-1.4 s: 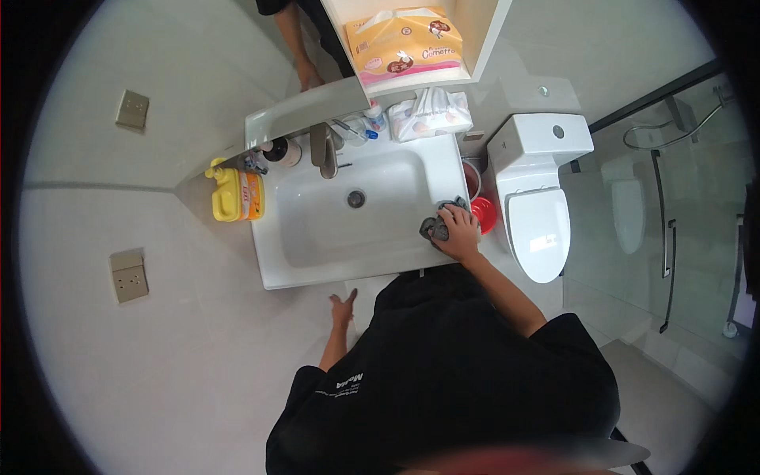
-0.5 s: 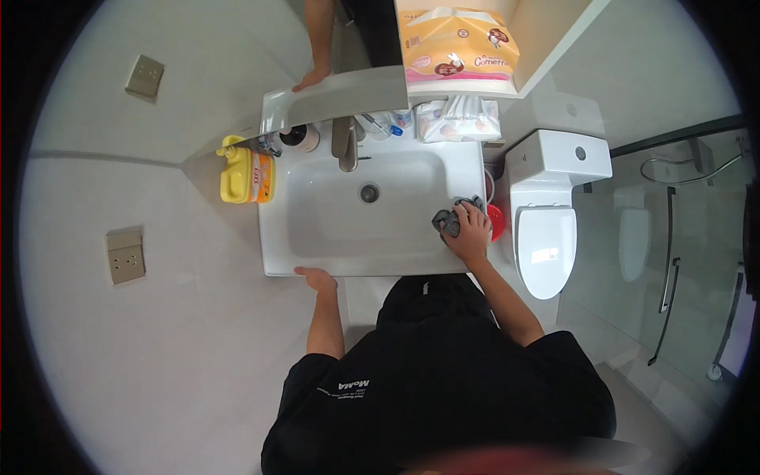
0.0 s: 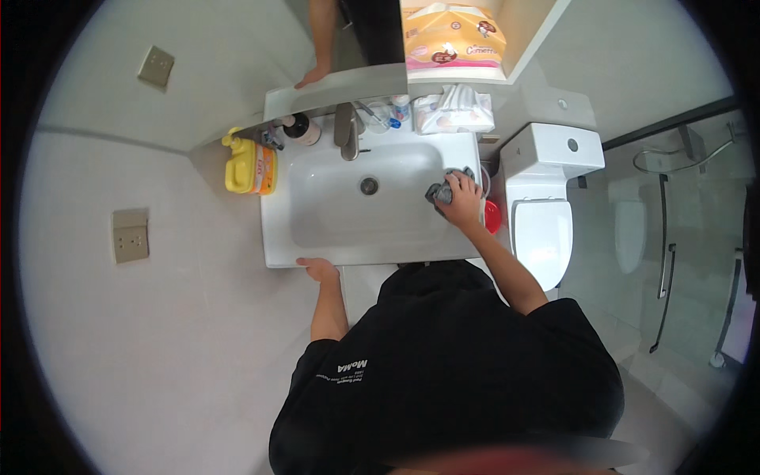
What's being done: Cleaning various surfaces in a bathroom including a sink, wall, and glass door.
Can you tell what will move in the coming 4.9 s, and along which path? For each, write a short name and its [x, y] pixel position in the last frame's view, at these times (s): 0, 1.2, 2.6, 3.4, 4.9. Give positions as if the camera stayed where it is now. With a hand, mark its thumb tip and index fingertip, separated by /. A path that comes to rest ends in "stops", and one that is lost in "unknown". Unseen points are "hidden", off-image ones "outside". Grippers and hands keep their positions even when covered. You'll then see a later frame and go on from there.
grey cleaning cloth: [446, 189] [448, 187] [446, 155] stops
left hand: [297, 258]/[315, 262] [291, 262]/[307, 266] [294, 265]/[304, 269] [304, 261]/[286, 262] [297, 248]/[281, 261]
right hand: [438, 201]/[446, 177] [439, 202]/[446, 175] [435, 170]/[447, 146] [439, 162]/[449, 141] [439, 172]/[448, 146]

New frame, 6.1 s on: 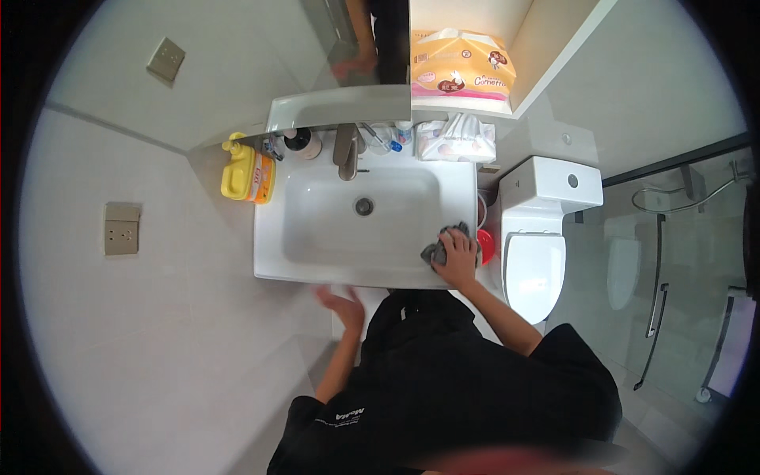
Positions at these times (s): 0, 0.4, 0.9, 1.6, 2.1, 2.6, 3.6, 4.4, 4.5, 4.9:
grey cleaning cloth: [443, 247] [452, 210] [447, 244] [449, 218] [451, 215] [448, 238] [447, 237] [449, 239] [447, 256] [453, 178]
left hand: [355, 287]/[335, 284] [429, 308]/[425, 299] [434, 311]/[430, 300] [383, 296]/[380, 288] [337, 239]/[327, 229] [341, 256]/[330, 244] [327, 257]/[316, 248] [326, 257]/[321, 251] stops
right hand: [437, 259]/[444, 235] [440, 223]/[449, 200] [436, 254]/[446, 232] [436, 229]/[449, 207] [439, 226]/[450, 205] [438, 249]/[448, 229] [436, 248]/[447, 227] [437, 250]/[448, 229] [437, 267]/[447, 246] [440, 188]/[453, 166]

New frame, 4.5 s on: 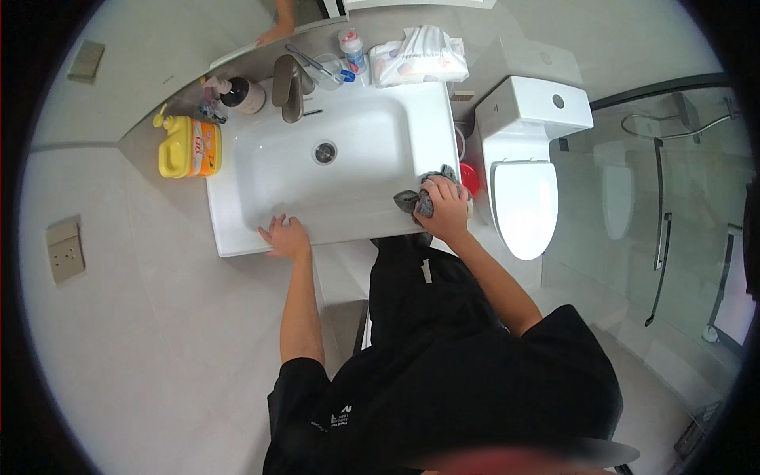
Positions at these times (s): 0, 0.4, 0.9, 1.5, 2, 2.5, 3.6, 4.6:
grey cleaning cloth: [425, 195] [419, 106] [422, 166] [420, 155] [422, 202] [313, 234] [241, 240] [312, 228]
left hand: [292, 221]/[286, 216] [291, 222]/[286, 218] [289, 223]/[285, 218] [290, 223]/[288, 219] [292, 218]/[290, 214] [285, 248]/[280, 242] [298, 298]/[298, 296] [313, 284]/[314, 283]
right hand: [416, 208]/[423, 183] [405, 119]/[417, 93] [410, 182]/[418, 152] [411, 171]/[417, 145] [417, 213]/[422, 194] [315, 248]/[309, 227] [252, 257]/[232, 230] [316, 247]/[305, 216]

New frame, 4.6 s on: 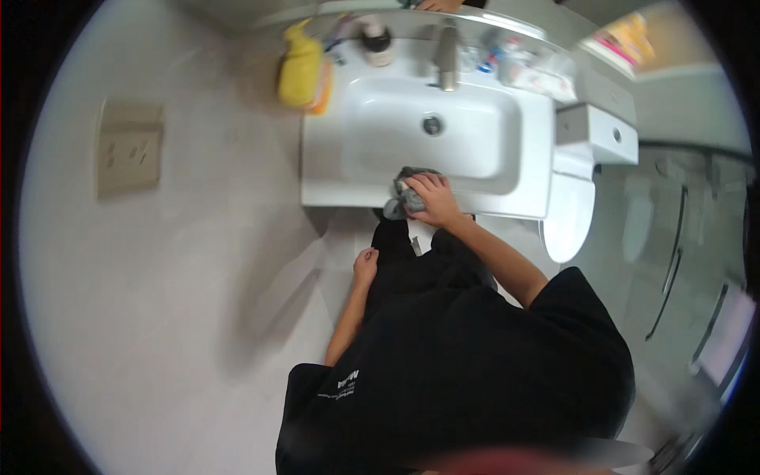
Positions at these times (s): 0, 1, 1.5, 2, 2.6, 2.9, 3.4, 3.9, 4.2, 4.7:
grey cleaning cloth: [411, 192] [521, 121] [473, 203] [329, 157] [456, 199] [461, 189] hidden outside outside [235, 437]
left hand: [376, 249]/[374, 247] [415, 256]/[409, 253] [384, 244]/[381, 242] [353, 269]/[356, 268] [386, 249]/[383, 249] [428, 239]/[424, 234] [371, 337]/[365, 333] [348, 329]/[343, 326] [344, 301]/[337, 305] [354, 296]/[350, 291]
right hand: [409, 211]/[408, 179] [511, 135]/[529, 111] [463, 217]/[472, 191] [332, 184]/[324, 150] [455, 216]/[456, 186] [457, 194]/[460, 169] unknown

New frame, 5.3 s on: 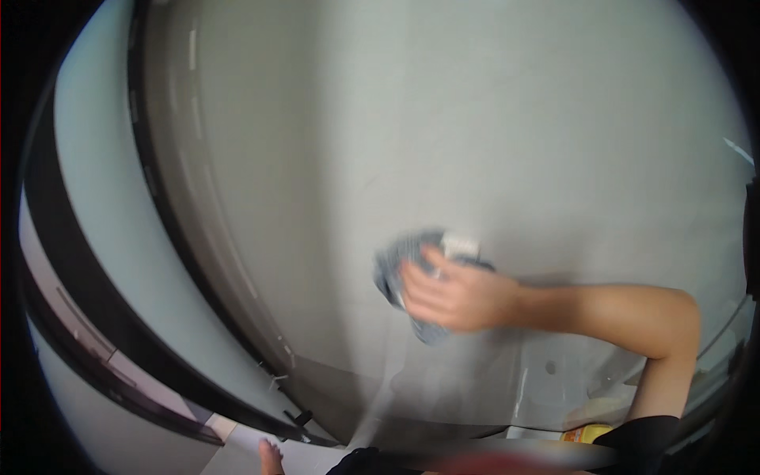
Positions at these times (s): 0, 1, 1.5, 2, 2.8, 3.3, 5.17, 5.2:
grey cleaning cloth: [425, 278] outside [482, 235] [484, 309] [444, 249] [448, 329] [374, 441] [367, 447]
ribbed glass door with black frame: [125, 243] [136, 193] [139, 189] [151, 160] [165, 178] [175, 192] [289, 264] [289, 264]
left hand: [262, 433]/[268, 435] [261, 402]/[260, 395] [288, 409]/[289, 404] [290, 402]/[289, 399] [301, 404]/[302, 401] [303, 404]/[306, 401] [347, 443]/[361, 444] [342, 446]/[359, 445]
right hand: [441, 298]/[412, 280] [438, 11]/outside [498, 259]/[484, 241] [497, 304]/[482, 290] [470, 270]/[442, 246] [470, 337]/[452, 324] [369, 443]/[375, 423] [356, 449]/[361, 430]

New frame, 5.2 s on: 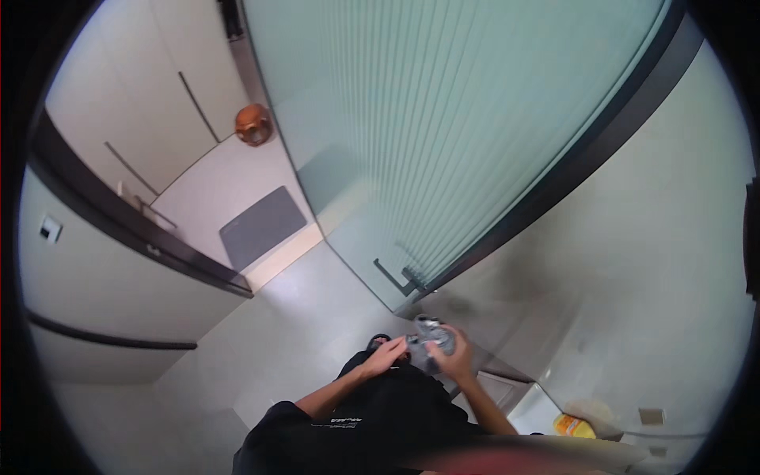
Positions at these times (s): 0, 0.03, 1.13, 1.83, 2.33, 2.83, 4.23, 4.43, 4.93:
grey cleaning cloth: [431, 342] [422, 346] [257, 155] [439, 45] [248, 6] [465, 42] outside outside outside
ribbed glass door with black frame: [427, 125] [427, 125] [424, 97] [428, 68] [430, 62] [436, 59] [437, 41] [449, 45] [455, 15]
left hand: [401, 333]/[411, 337] [396, 336]/[409, 338] [246, 155]/[246, 147] [424, 92]/[443, 64] [253, 1]/outside [431, 105]/[444, 57] outside unknown
right hand: [432, 346]/[445, 326] [417, 348]/[428, 328] [532, 253]/[533, 241] [527, 273]/[530, 262] [542, 288]/[538, 281] [527, 268]/[530, 259] [532, 268]/[521, 265] [532, 278]/[525, 273] [533, 262]/[523, 264]

